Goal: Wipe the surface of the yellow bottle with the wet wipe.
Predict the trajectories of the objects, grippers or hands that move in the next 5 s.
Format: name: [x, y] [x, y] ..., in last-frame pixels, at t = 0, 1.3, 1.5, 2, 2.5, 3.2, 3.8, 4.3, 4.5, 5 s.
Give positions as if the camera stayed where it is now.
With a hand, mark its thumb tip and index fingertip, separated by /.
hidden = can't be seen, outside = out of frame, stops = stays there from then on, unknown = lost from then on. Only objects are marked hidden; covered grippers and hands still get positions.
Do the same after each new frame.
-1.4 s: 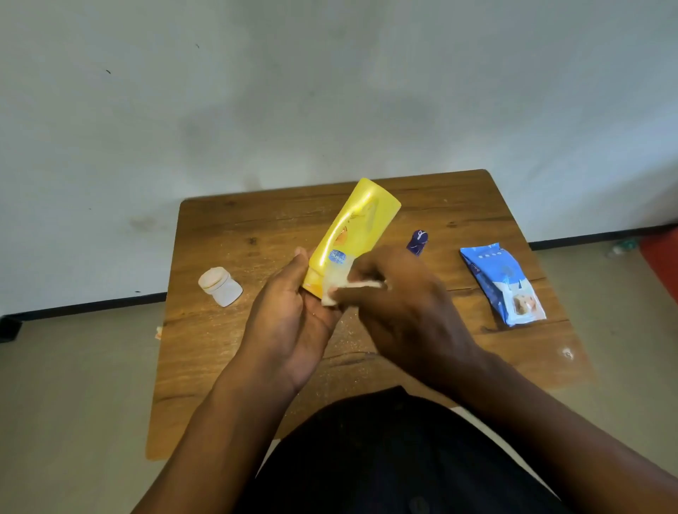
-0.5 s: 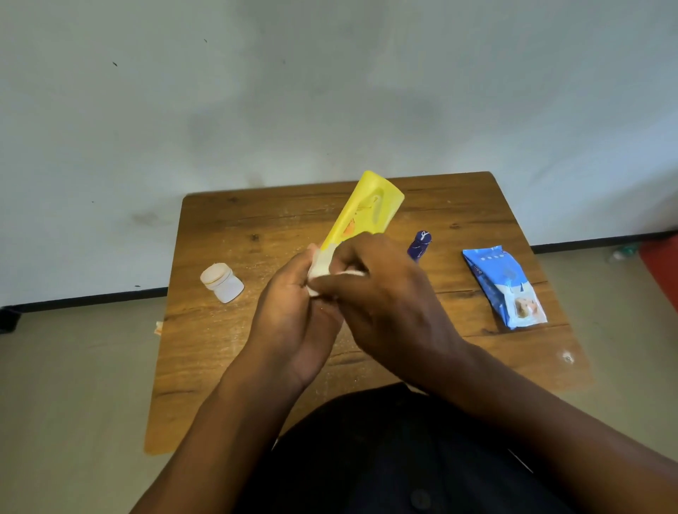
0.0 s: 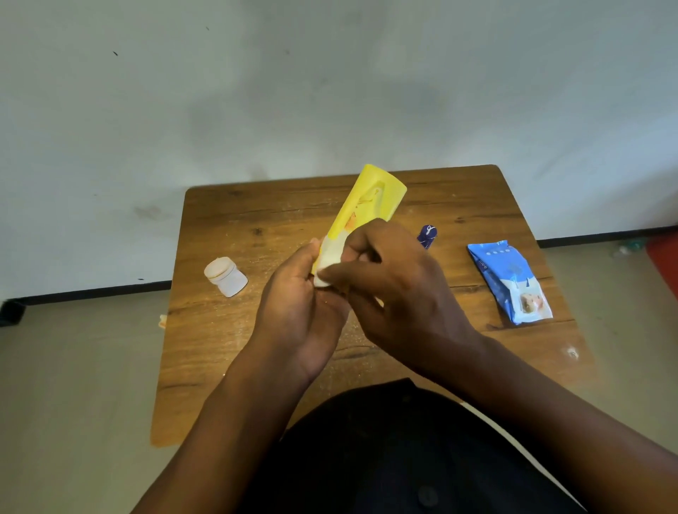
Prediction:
yellow lotion bottle: [360, 217] [335, 224] [338, 224] [360, 214] [367, 218] [364, 233] [348, 263] [323, 251] [341, 261] [348, 264]
white wet wipe: [329, 260] [395, 216] [343, 247] [336, 240] [366, 201] [371, 244] [378, 271] [325, 278] [355, 220] [366, 218]
left hand: [317, 239]/[362, 240] [294, 242]/[334, 237] [299, 241]/[341, 238] [313, 236]/[352, 232] [328, 238]/[360, 226] [375, 273]/[322, 201] [346, 256]/[318, 217] [296, 226]/[345, 229] [317, 233]/[360, 230] [329, 234]/[362, 234]
right hand: [349, 270]/[334, 265] [423, 235]/[405, 219] [374, 266]/[355, 257] [346, 277]/[337, 259] [382, 237]/[369, 217] [388, 261]/[371, 245] [369, 270]/[357, 236] [335, 294]/[321, 283] [363, 240]/[354, 223] [373, 221]/[372, 205]

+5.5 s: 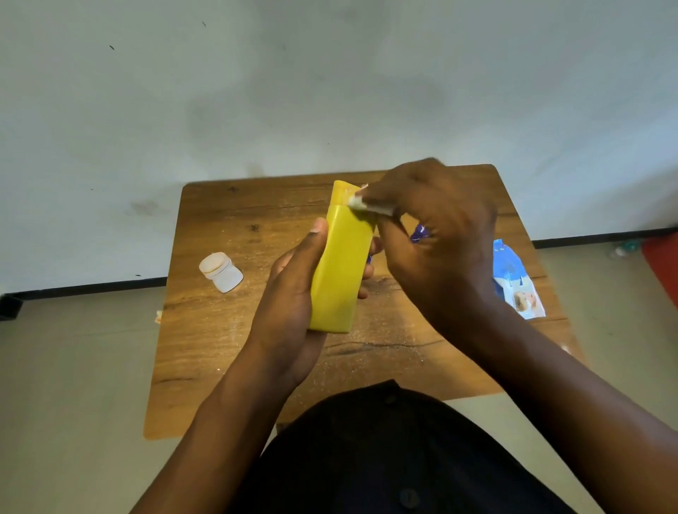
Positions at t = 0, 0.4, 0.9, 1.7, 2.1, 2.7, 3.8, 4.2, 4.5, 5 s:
yellow lotion bottle: [343, 258] [334, 252] [300, 245] [333, 249] [340, 253] [346, 250] [346, 244] [345, 254] [339, 250] [344, 246]
white wet wipe: [367, 205] [340, 225] [309, 278] [332, 227] [339, 231] [373, 212] [398, 215] [398, 212] [392, 240] [415, 215]
left hand: [319, 227]/[358, 230] [305, 222]/[348, 228] [266, 221]/[315, 223] [314, 223]/[353, 219] [319, 226]/[365, 234] [316, 216]/[363, 224] [349, 247]/[347, 204] [351, 262]/[345, 215] [352, 258]/[341, 209] [349, 250]/[340, 206]
right hand: [378, 207]/[372, 194] [358, 226]/[348, 216] [329, 271]/[310, 261] [352, 229]/[337, 207] [361, 233]/[345, 208] [394, 218]/[382, 193] [400, 221]/[388, 200] [405, 213]/[390, 196] [409, 224]/[379, 229] [445, 208]/[419, 198]

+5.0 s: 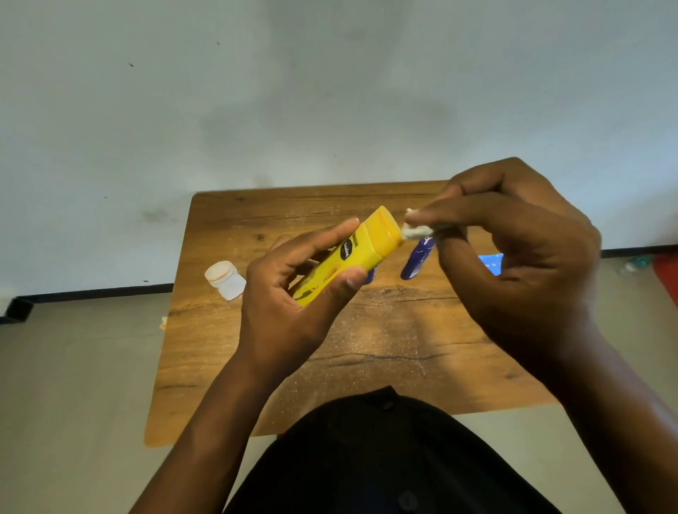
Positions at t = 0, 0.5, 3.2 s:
yellow lotion bottle: [345, 258] [344, 253] [339, 280]
white wet wipe: [415, 229] [409, 217] [380, 175]
left hand: [350, 262]/[343, 219] [348, 252]/[343, 219] [329, 232]/[372, 250]
right hand: [445, 223]/[419, 213] [404, 222]/[412, 193] [380, 182]/[385, 150]

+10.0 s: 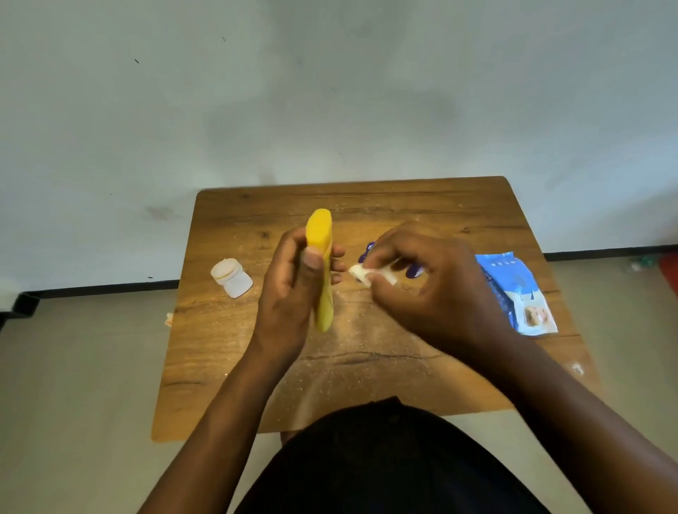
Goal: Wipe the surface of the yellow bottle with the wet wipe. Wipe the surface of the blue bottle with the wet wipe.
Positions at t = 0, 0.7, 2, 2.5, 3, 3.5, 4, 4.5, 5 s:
yellow lotion bottle: [322, 267] [343, 264] [319, 253] [315, 256] [306, 256] [308, 257] [312, 256] [310, 247] [310, 247]
white wet wipe: [369, 274] [367, 278] [410, 301] [410, 301] [411, 291] [408, 290] [414, 297] [458, 295] [495, 265]
wide dark blue bottle with narrow neck: [367, 254] [367, 254] [367, 254] [367, 254] [367, 254] [367, 254] [367, 254] [384, 260] [430, 241]
left hand: [319, 241]/[329, 234] [363, 280]/[349, 222] [315, 234]/[302, 239] [299, 259]/[301, 225] [294, 254]/[302, 235] [297, 256]/[305, 238] [323, 258]/[315, 225] [374, 268]/[376, 246] [402, 225]/[396, 221]
right hand: [369, 275]/[368, 268] [372, 276]/[362, 261] [405, 299]/[396, 288] [405, 299]/[397, 289] [425, 275]/[404, 270] [412, 303]/[411, 278] [420, 304]/[417, 290] [463, 302]/[461, 288] [495, 274]/[499, 260]

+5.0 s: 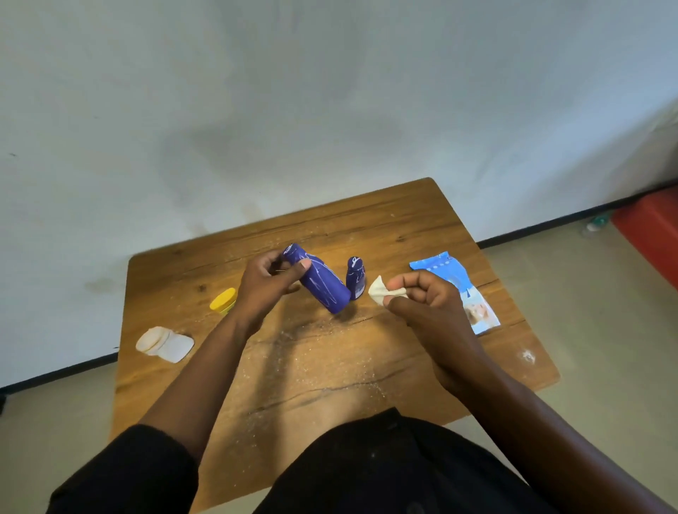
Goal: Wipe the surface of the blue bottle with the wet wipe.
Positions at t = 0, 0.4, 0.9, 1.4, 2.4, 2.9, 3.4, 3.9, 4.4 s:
white wet wipe: [385, 290] [318, 212] [209, 261] [165, 305] [84, 304] [81, 381] [80, 356] [80, 282] [90, 283]
wide dark blue bottle with narrow neck: [319, 280] [281, 240] [140, 258] outside outside outside outside outside outside
left hand: [306, 261]/[303, 257] [268, 195]/[276, 210] [153, 183]/[226, 208] [105, 187]/[181, 212] [50, 214]/[125, 230] outside/[65, 238] [29, 233]/[114, 251] [54, 248]/[156, 258] [69, 260]/[155, 269]
right hand: [387, 299]/[387, 284] [318, 216]/[320, 203] [236, 264]/[219, 248] [190, 320]/[164, 297] [126, 307]/[93, 295] [117, 362]/[85, 361] [95, 385]/[76, 365] [109, 300]/[82, 288] [118, 290]/[92, 268]

